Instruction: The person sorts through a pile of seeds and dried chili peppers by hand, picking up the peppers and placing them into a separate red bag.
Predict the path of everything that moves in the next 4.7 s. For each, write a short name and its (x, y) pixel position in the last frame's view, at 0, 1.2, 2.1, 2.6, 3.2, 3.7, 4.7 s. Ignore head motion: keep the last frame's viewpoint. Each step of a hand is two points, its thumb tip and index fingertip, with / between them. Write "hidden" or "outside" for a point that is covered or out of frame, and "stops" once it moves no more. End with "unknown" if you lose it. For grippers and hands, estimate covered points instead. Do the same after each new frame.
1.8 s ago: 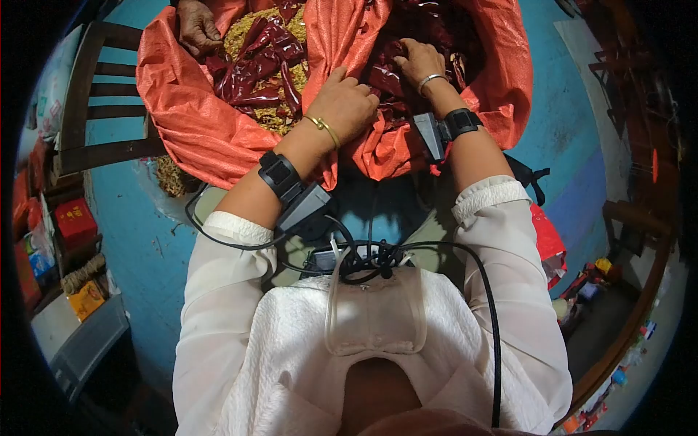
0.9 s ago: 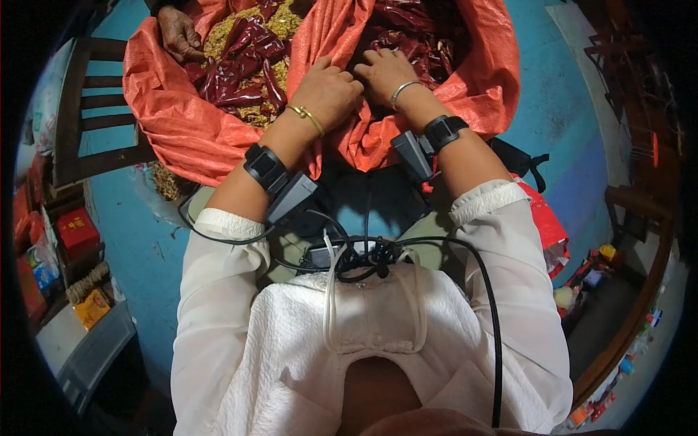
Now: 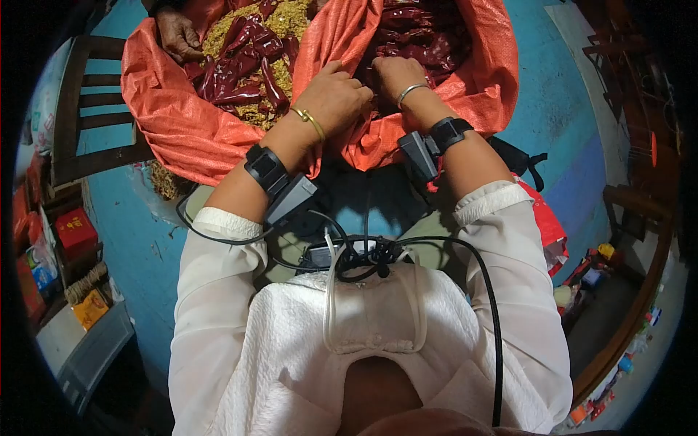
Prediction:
left hand: (363, 106)/(359, 100) (346, 47)/(341, 48) (358, 69)/(361, 68) (364, 68)/(365, 67) (365, 72)/(360, 58) (360, 63)/(363, 71) (377, 87)/(380, 87)
right hand: (383, 74)/(381, 68) (395, 67)/(392, 61) (397, 82)/(390, 75) (412, 29)/(411, 18) (389, 42)/(383, 45) (398, 33)/(391, 42) (363, 92)/(363, 78)

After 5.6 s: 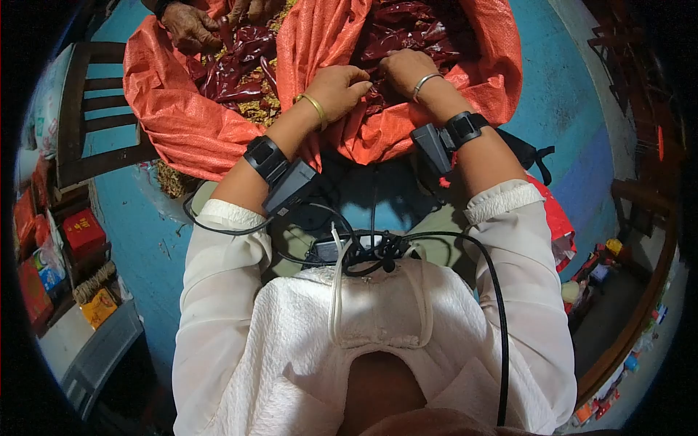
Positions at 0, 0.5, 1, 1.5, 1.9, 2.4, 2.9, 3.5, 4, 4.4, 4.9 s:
glossy dark red dried chili: hidden hidden hidden hidden (394, 37) (359, 52) (365, 55) (358, 50) (358, 55) (362, 55) (356, 53)
left hand: (368, 86)/(366, 79) (369, 88)/(370, 82) (371, 90)/(370, 83) (371, 88)/(370, 80) (370, 80)/(372, 71) (365, 65)/(362, 63) (360, 67)/(360, 61) (360, 64)/(359, 51) (357, 66)/(357, 51) (363, 64)/(363, 49) (357, 66)/(357, 48)
right hand: (394, 70)/(388, 67) (386, 76)/(377, 66) (387, 73)/(387, 72) (409, 47)/(411, 45) (411, 31)/(412, 29) (373, 46)/(369, 53) (394, 41)/(393, 36) (399, 37)/(404, 36) (394, 49)/(392, 35) (394, 77)/(399, 71) (403, 34)/(400, 30)

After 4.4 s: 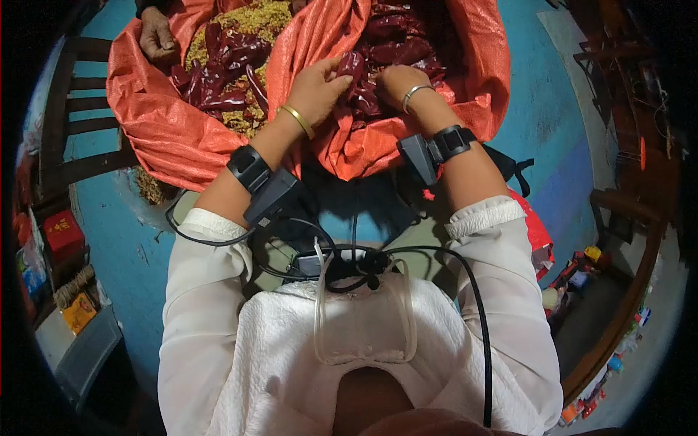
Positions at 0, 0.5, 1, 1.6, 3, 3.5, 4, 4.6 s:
glossy dark red dried chili: (350, 69) (344, 67) (348, 68) (350, 69) (366, 85) (352, 60) (349, 67) hidden
left hand: (350, 79)/(351, 63) (344, 80)/(345, 61) (345, 79)/(346, 63) (344, 80)/(344, 69) (366, 78)/(366, 73) (351, 49)/(350, 43) (346, 58)/(347, 52) (192, 35)/(217, 30)
right hand: (379, 91)/(384, 85) (392, 48)/(389, 44) (411, 39)/(415, 36) (403, 54)/(403, 47) (382, 83)/(378, 75) (407, 81)/(407, 65) (401, 65)/(397, 55) (412, 65)/(424, 50)

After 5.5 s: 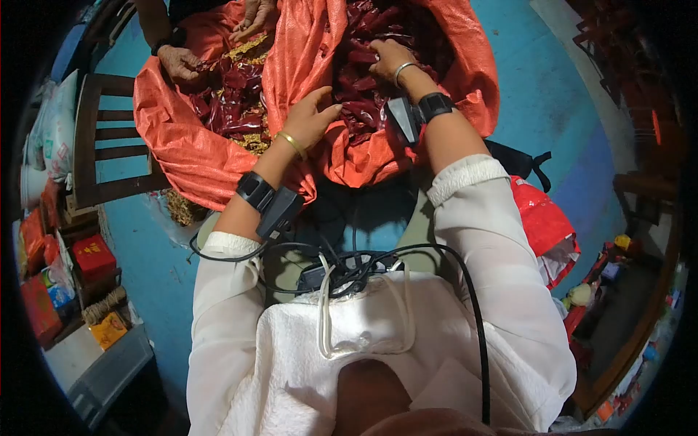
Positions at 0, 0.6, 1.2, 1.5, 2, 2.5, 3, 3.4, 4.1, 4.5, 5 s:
long dark red dried chili: hidden (388, 96) (355, 64) (363, 70) (376, 89) (378, 79) (274, 34) (211, 48) hidden hidden hidden
left hand: (337, 107)/(329, 88) (376, 114)/(375, 93) (349, 81)/(351, 81) (351, 82)/(354, 85) (360, 87)/(360, 82) (364, 90)/(359, 87) (271, 45)/(271, 42) (207, 66)/(212, 66) (346, 74)/(354, 76) (322, 66)/(316, 73) (341, 78)/(323, 65)
right hand: (370, 69)/(368, 48) (407, 93)/(400, 74) (376, 90)/(368, 77) (415, 75)/(419, 69) (420, 70)/(412, 57) (400, 70)/(397, 61) (404, 70)/(402, 63) (404, 69)/(405, 64) (381, 67)/(381, 59) (374, 83)/(372, 67) (391, 82)/(392, 70)

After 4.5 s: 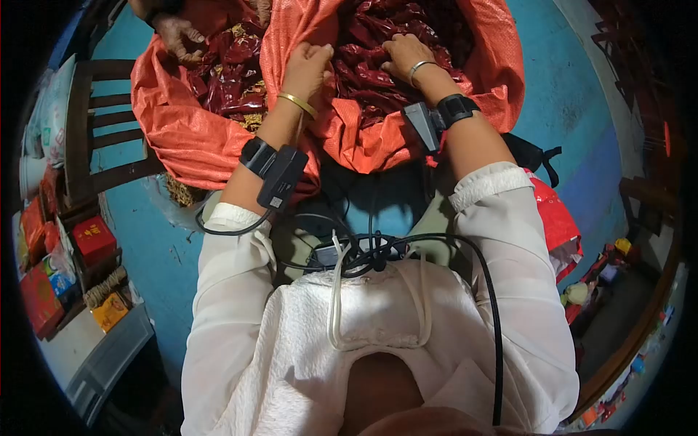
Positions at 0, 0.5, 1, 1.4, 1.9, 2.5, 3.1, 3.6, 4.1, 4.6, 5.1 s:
broad dark red dried chili: hidden hidden hidden hidden (359, 67) (369, 57) (360, 60) (359, 66) (355, 68) (362, 68) (365, 69)
flat dark red dried chili: hidden hidden hidden hidden hidden hidden hidden hidden hidden (418, 25) (400, 33)
left hand: (332, 44)/(325, 51) (353, 57)/(333, 42) (345, 57)/(338, 47) (347, 64)/(337, 52) (346, 69)/(339, 56) (357, 64)/(353, 52) (355, 52)/(352, 46) (348, 58)/(346, 49) (347, 57)/(346, 48) (354, 58)/(351, 47) (354, 54)/(353, 49)
right hand: (387, 64)/(386, 46) (407, 64)/(408, 51) (349, 88)/(346, 76) (407, 50)/(407, 48) (363, 46)/(359, 34) (387, 44)/(374, 34) (421, 40)/(412, 32) (404, 49)/(401, 43) (390, 40)/(393, 29) (425, 31)/(420, 24) (414, 41)/(408, 29)

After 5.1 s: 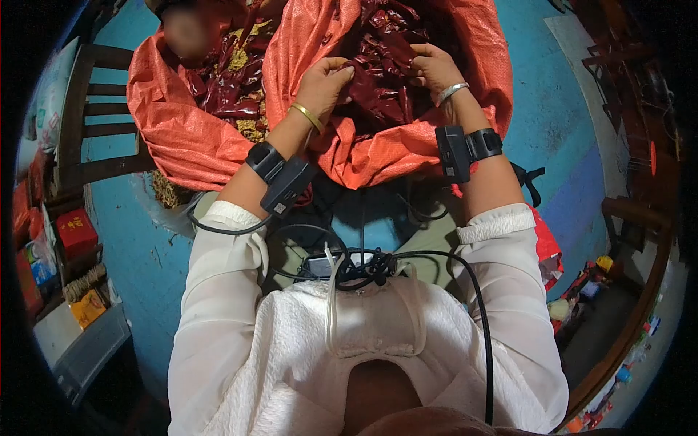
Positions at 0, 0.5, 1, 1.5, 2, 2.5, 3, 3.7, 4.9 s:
broad dark red dried chili: (362, 85) (333, 58) hidden hidden hidden hidden hidden hidden hidden
flat dark red dried chili: (398, 51) (392, 70) (394, 63) (361, 69) (342, 70) (341, 69) (350, 71) (355, 75) hidden
small dark red dried chili: hidden hidden hidden hidden hidden (387, 45) (416, 47) (399, 62) (388, 65)
left hand: (353, 69)/(352, 64) (316, 45)/(317, 34) (228, 43)/(221, 34) (372, 83)/(368, 81) (348, 72)/(346, 75) (346, 69)/(348, 74) (353, 69)/(352, 79) (354, 70)/(345, 85) (244, 43)/(231, 39)
right hand: (411, 60)/(405, 49) (402, 73)/(407, 69) (402, 64)/(406, 59) (377, 71)/(371, 73) (405, 45)/(409, 37) (383, 56)/(391, 54) (419, 48)/(424, 51) (402, 61)/(401, 62) (392, 69)/(399, 74)

